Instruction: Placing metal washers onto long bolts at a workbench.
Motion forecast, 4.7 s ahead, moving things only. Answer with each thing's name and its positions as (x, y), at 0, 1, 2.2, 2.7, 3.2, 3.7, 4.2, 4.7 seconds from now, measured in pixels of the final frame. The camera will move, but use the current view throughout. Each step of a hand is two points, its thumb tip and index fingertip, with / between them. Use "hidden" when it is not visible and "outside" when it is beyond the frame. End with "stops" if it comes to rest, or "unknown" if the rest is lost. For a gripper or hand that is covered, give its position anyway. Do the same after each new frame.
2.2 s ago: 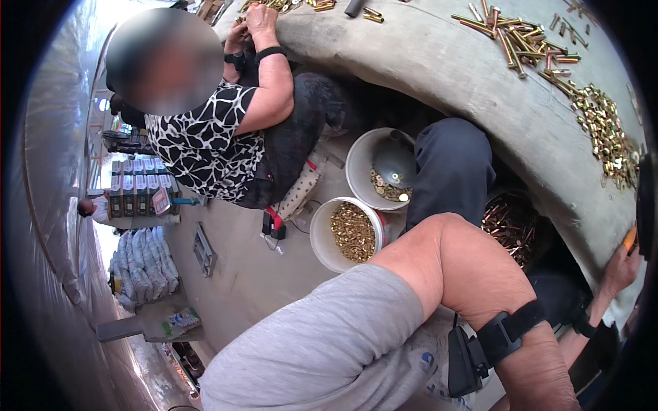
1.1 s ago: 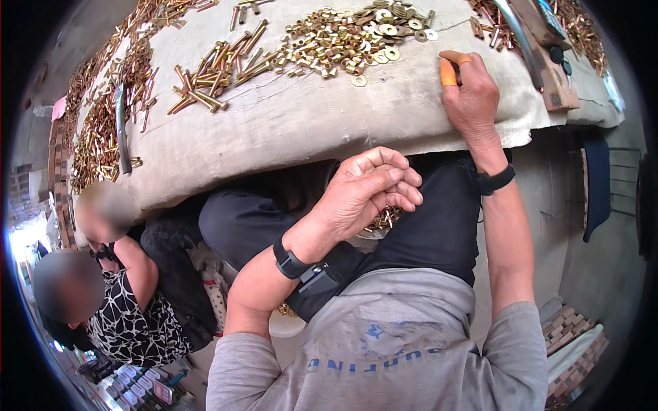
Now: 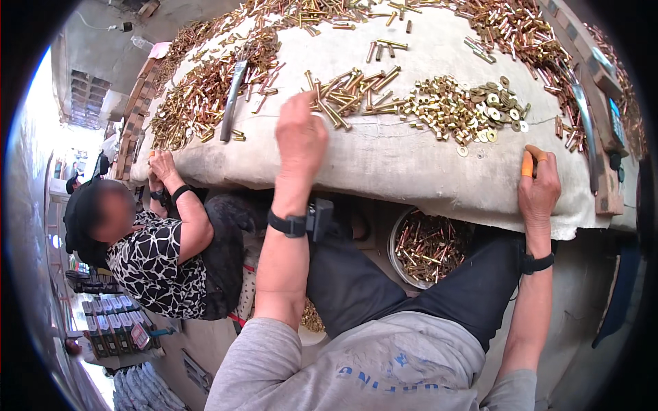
copper-colored metal sleeve: hidden hidden hidden hidden hidden hidden (520, 163) (497, 134)
left hand: (309, 114)/(313, 92) (346, 128)/(344, 106) (396, 138)/(390, 135) (399, 142)/(389, 142) (405, 148)/(403, 151) (409, 146)/(407, 140) (414, 134)/(414, 137) (413, 138)/(422, 133)
right hand: (529, 155)/(529, 148) (530, 156)/(530, 147) (531, 157)/(530, 150) (537, 154)/(539, 147) (550, 114)/(556, 110) (541, 144)/(540, 131) (511, 155)/(516, 155) (494, 135)/(503, 133)

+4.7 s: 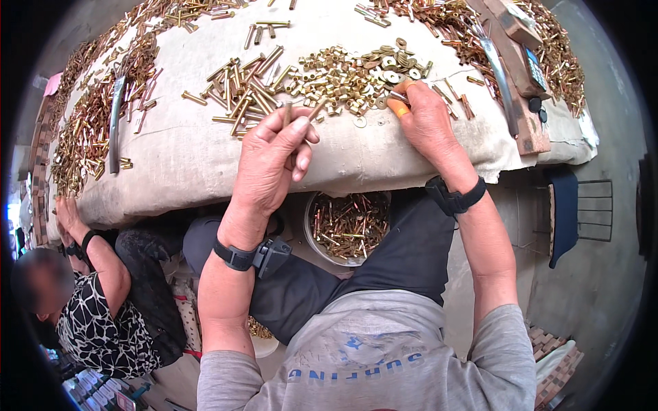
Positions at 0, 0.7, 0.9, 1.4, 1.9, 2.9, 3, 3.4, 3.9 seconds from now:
long brass bolt: (316, 111) (356, 152) (352, 152) (345, 147) (329, 145) (321, 138) (327, 140) (354, 152) (354, 156)
long brass bolt: (287, 116) (327, 144) (322, 144) (312, 144) (304, 139) (293, 142) (300, 142) (330, 152) (335, 159)
copper-colored metal sleeve: (398, 97) (384, 131) (379, 136) (378, 132) (350, 135) hidden hidden hidden hidden
flat metal washer: hidden (367, 147) (363, 148) (351, 144) hidden hidden hidden hidden hidden
small brass nut: hidden hidden hidden hidden hidden (357, 122) (362, 133) (365, 151) (364, 155)
left hand: (301, 120)/(311, 112) (344, 153)/(349, 153) (343, 152)/(346, 157) (337, 149)/(336, 152) (321, 137)/(331, 130) (315, 143)/(316, 150) (321, 145)/(321, 153) (349, 157)/(347, 157) (353, 163)/(352, 160)
right hand: (394, 98)/(404, 95) (372, 139)/(363, 133) (372, 143)/(359, 138) (378, 127)/(368, 117) (375, 122)/(359, 118) (362, 125)/(352, 111) (368, 137)/(358, 123) (370, 155)/(364, 143) (371, 141)/(366, 150)

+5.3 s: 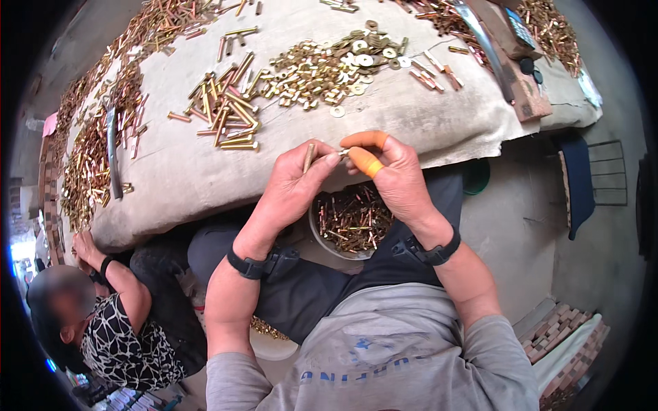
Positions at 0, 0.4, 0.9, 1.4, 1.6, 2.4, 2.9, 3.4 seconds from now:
long brass bolt: (308, 158) (332, 158) (368, 198) (333, 158) (329, 139) (339, 143) (337, 141) (335, 146)
copper-colored metal sleeve: hidden hidden (422, 73) (364, 83) (362, 96) (361, 119) (377, 121) (353, 137)
left hand: (333, 158)/(335, 164) (340, 163)/(341, 156) (368, 199)/(368, 184) (348, 161)/(341, 161) (333, 147)/(332, 145) (331, 142)/(339, 151) (332, 141)/(334, 145) (326, 135)/(337, 138)
right hand: (354, 152)/(346, 141) (365, 171)/(362, 179) (415, 78)/(424, 75) (361, 91)/(364, 81) (360, 101)/(361, 93) (357, 130)/(343, 123) (372, 114)/(362, 105) (371, 125)/(353, 122)

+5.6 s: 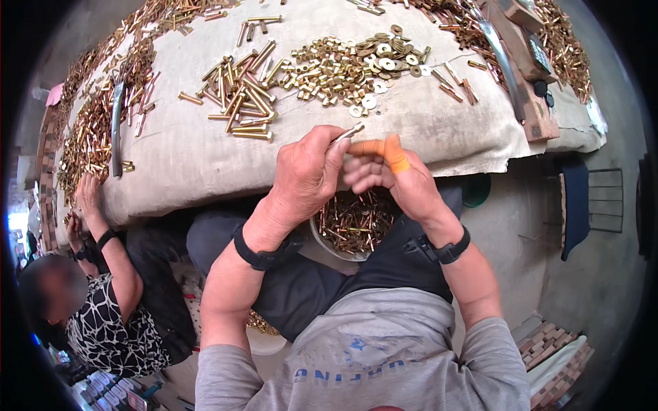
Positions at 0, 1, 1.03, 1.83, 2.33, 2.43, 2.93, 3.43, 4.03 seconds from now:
long brass bolt: (347, 135) (359, 152) (370, 160) (366, 151) (365, 177) (371, 184) hidden hidden hidden
long brass bolt: hidden hidden hidden hidden hidden (251, 137) (260, 141) (324, 124) (325, 127)
long brass bolt: hidden hidden hidden hidden hidden (248, 131) (261, 131) (313, 128) (338, 125)
small brass nut: (359, 127) (369, 145) (378, 155) (374, 149) hidden hidden hidden hidden hidden
left hand: (348, 148)/(346, 139) (355, 155)/(352, 152) (360, 160)/(356, 156) (357, 154)/(357, 165) (363, 185)/(364, 177) (344, 177)/(347, 165) (254, 145)/(258, 121) (308, 137)/(312, 123) (344, 134)/(344, 122)
right hand: (395, 136)/(349, 161) (410, 143)/(360, 144) (408, 145)/(359, 146) (383, 157)/(381, 162) (377, 167)/(377, 178) (378, 170)/(379, 181) (376, 171)/(367, 174) (372, 164)/(363, 159) (382, 130)/(380, 119)

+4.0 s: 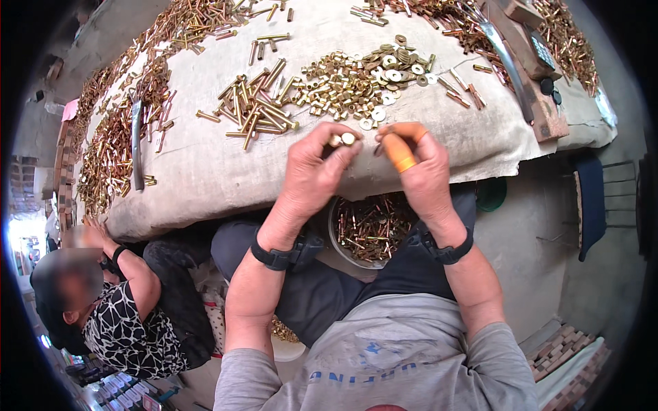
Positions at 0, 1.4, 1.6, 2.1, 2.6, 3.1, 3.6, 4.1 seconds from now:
long brass bolt: (335, 141) (346, 121) (362, 134) (376, 154) (373, 166) (351, 154) (364, 153) (357, 143)
long brass bolt: (347, 139) (323, 118) (341, 127) (358, 137) (362, 156) (336, 122) (346, 150) (328, 144)
copper-colored metal sleeve: (379, 148) (419, 110) (415, 120) (400, 134) (388, 162) (372, 146) (374, 150) hidden
flat metal washer: hidden hidden (395, 131) (388, 148) (380, 164) hidden hidden hidden
left hand: (353, 147)/(353, 135) (336, 131)/(339, 129) (352, 142)/(352, 139) (365, 150)/(367, 151) (369, 165)/(367, 163) (341, 130)/(354, 130) (363, 153)/(373, 141) (353, 147)/(358, 146)
right hand: (389, 141)/(387, 130) (405, 117)/(408, 110) (400, 126)/(395, 119) (391, 143)/(378, 138) (390, 168)/(377, 161) (376, 149)/(368, 140) (380, 150)/(371, 144) (382, 131)/(383, 124)

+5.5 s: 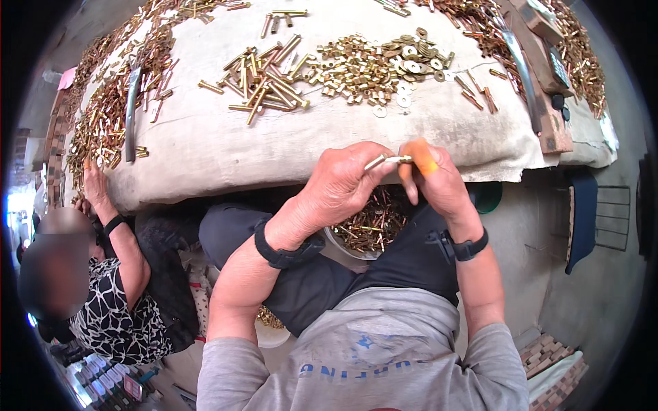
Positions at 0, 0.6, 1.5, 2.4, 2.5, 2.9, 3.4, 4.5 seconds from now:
long brass bolt: (395, 159) (362, 150) (382, 160) hidden hidden hidden hidden hidden
long brass bolt: (374, 163) (368, 131) (357, 156) (396, 199) (400, 205) (378, 161) (368, 135) (376, 153)
copper-colored metal sleeve: (489, 101) (489, 101) (489, 101) (488, 94) (487, 91) (417, 94) (426, 107) (388, 153)
flat metal washer: hidden hidden hidden (399, 101) (399, 101) (401, 101) (408, 114) (378, 153)
small brass nut: (406, 159) (399, 159) (388, 160) hidden hidden hidden hidden hidden
left hand: (387, 161)/(389, 155) (361, 151)/(365, 136) (379, 165)/(376, 164) (393, 204)/(394, 197) (397, 209)/(392, 201) (388, 165)/(383, 160) (369, 139)/(370, 141) (369, 143)/(372, 148)
right hand: (418, 153)/(403, 177) (436, 142)/(388, 137) (397, 153)/(393, 152) (486, 93)/(491, 93) (487, 93)/(490, 90) (407, 99)/(418, 93) (413, 114)/(413, 106) (390, 156)/(379, 139)

